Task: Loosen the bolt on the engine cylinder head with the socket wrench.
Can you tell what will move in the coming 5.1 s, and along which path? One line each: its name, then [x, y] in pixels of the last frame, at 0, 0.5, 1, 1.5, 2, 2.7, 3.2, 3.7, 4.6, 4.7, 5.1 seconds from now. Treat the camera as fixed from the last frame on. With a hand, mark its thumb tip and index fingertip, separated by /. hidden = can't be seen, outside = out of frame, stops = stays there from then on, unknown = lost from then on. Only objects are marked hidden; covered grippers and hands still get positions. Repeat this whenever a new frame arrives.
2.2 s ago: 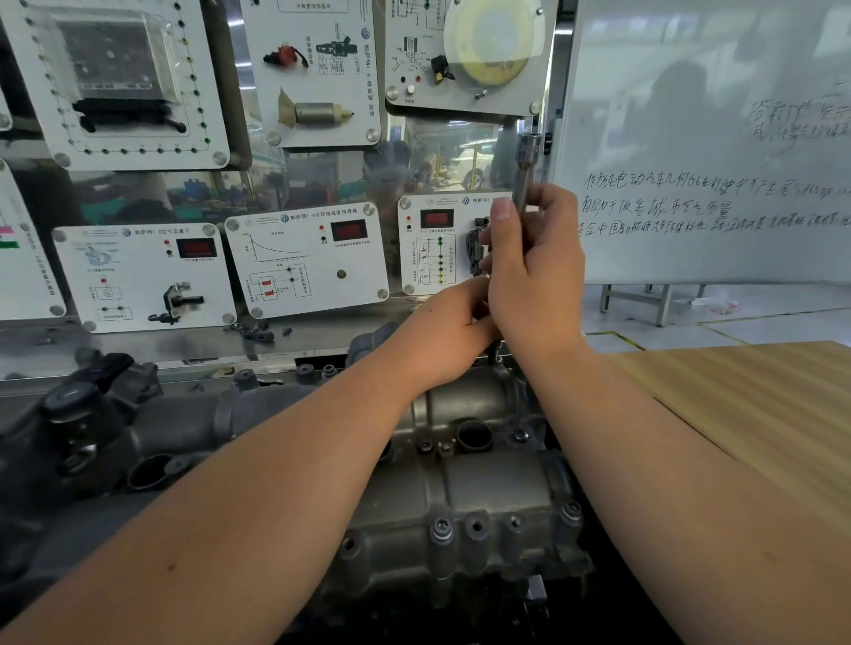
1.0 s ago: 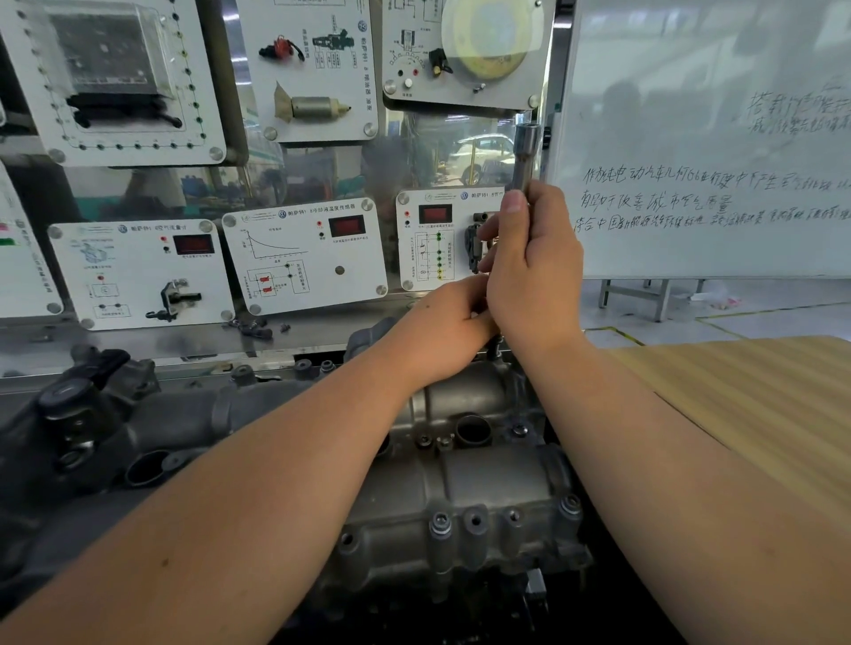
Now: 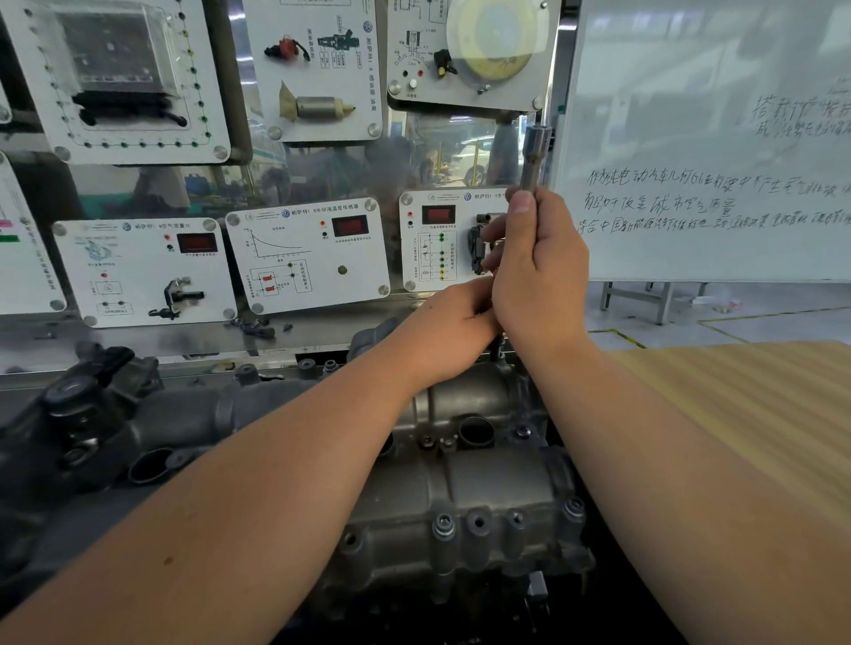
right hand: [524, 193]/[500, 210] [523, 195]/[503, 202] [523, 193]/[504, 204] [524, 193]/[501, 207] [522, 195]/[502, 205] [510, 195]/[512, 197] [515, 193]/[508, 199] [523, 193]/[507, 204] [517, 193]/[508, 199] [523, 192]/[503, 206] [521, 192]/[504, 206]

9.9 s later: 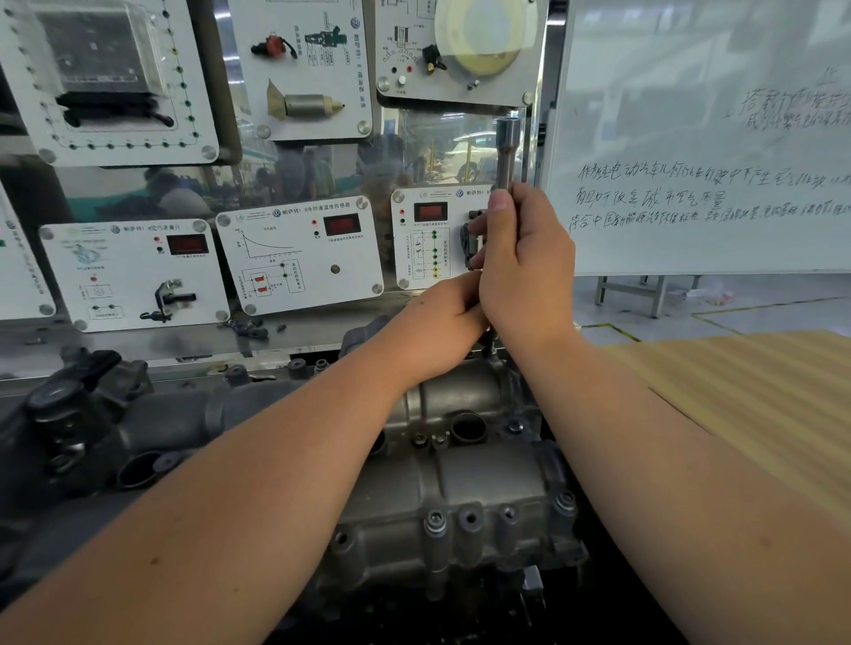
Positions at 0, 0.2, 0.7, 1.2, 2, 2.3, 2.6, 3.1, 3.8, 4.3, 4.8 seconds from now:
right hand: [502, 194]/[483, 207] [488, 196]/[496, 190] [496, 193]/[488, 206] [502, 194]/[485, 204] [502, 191]/[486, 205] [493, 194]/[494, 191] [496, 192]/[496, 186] [490, 194]/[494, 189] [502, 193]/[490, 203] [494, 192]/[497, 191] [490, 196]/[491, 198]

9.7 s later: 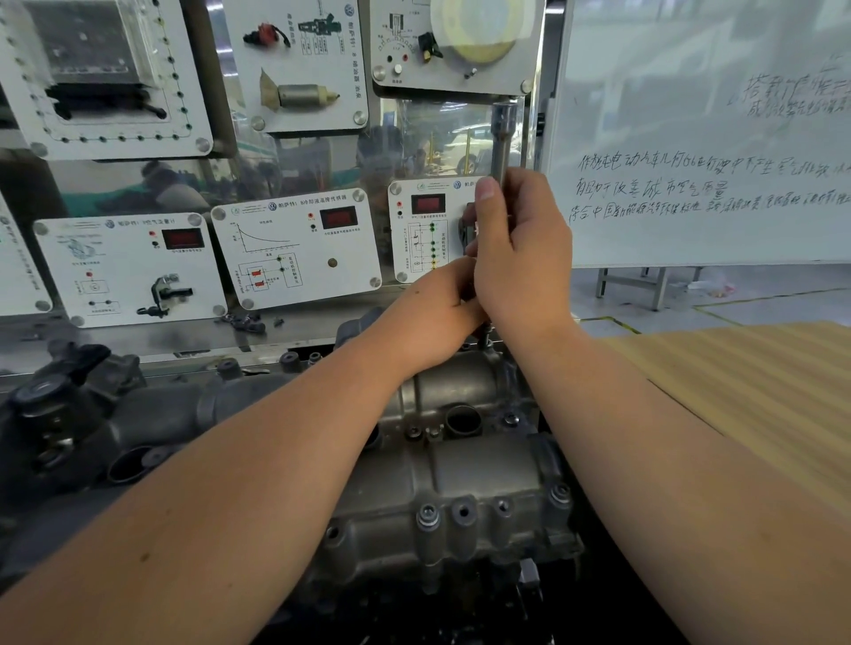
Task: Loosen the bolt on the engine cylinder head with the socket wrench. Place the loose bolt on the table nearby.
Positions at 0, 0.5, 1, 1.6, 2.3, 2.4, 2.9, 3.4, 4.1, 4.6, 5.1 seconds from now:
chrome socket wrench extension bar: [499, 165] [498, 162] [501, 162] [497, 162] [434, 209] [433, 210] [444, 219] hidden hidden hidden [427, 214]
long dark bolt: hidden hidden hidden hidden [478, 313] [486, 310] [534, 289] outside hidden hidden hidden
left hand: [489, 294]/[501, 294] [494, 292]/[511, 298] [489, 290]/[500, 302] [489, 294]/[500, 304] [463, 242]/[467, 269] [464, 243]/[468, 269] [476, 251]/[479, 275] [501, 302]/[500, 330] [638, 388]/[624, 414] [668, 392]/[647, 421] [466, 263]/[458, 301]
right hand: [490, 182]/[483, 193] [498, 179]/[479, 198] [491, 179]/[483, 182] [497, 179]/[468, 207] [481, 297]/[497, 321] [473, 333]/[483, 340] [554, 234]/[557, 271] outside unknown

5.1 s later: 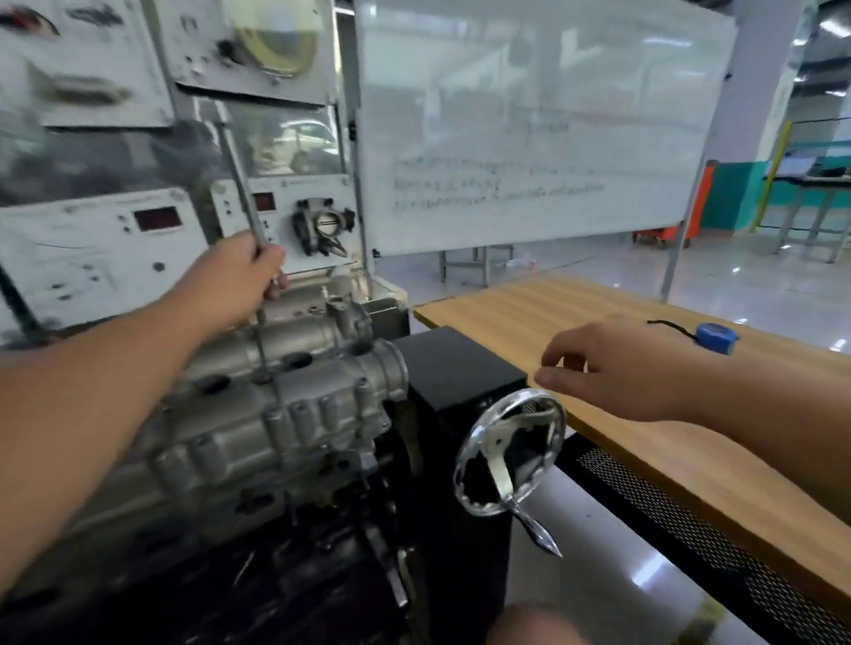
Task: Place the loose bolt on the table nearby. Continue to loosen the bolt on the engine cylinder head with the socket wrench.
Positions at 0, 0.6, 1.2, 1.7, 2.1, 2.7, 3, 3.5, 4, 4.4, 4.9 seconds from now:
chrome socket wrench extension bar: [249, 210] [217, 175] [235, 220] [232, 231] [231, 256] [227, 231] [233, 306] [233, 261] [229, 260] [225, 258] [221, 256]
left hand: [288, 246]/[285, 275] [247, 251]/[247, 270] [249, 278]/[250, 299] [250, 285]/[245, 304] [253, 283]/[248, 297] [253, 282]/[239, 299] [246, 279]/[233, 305] [255, 279]/[234, 297] [216, 291]/[229, 284] [234, 278]/[220, 303] [238, 269]/[236, 286]
right hand: [529, 370]/[541, 377] [194, 179]/[183, 187] [208, 213]/[194, 210] [196, 188]/[187, 199] [200, 142]/[213, 198] [199, 150]/[195, 180] [208, 151]/[201, 176] [204, 153]/[214, 179] [216, 148]/[196, 184] [204, 157]/[210, 184] [185, 153]/[170, 175]

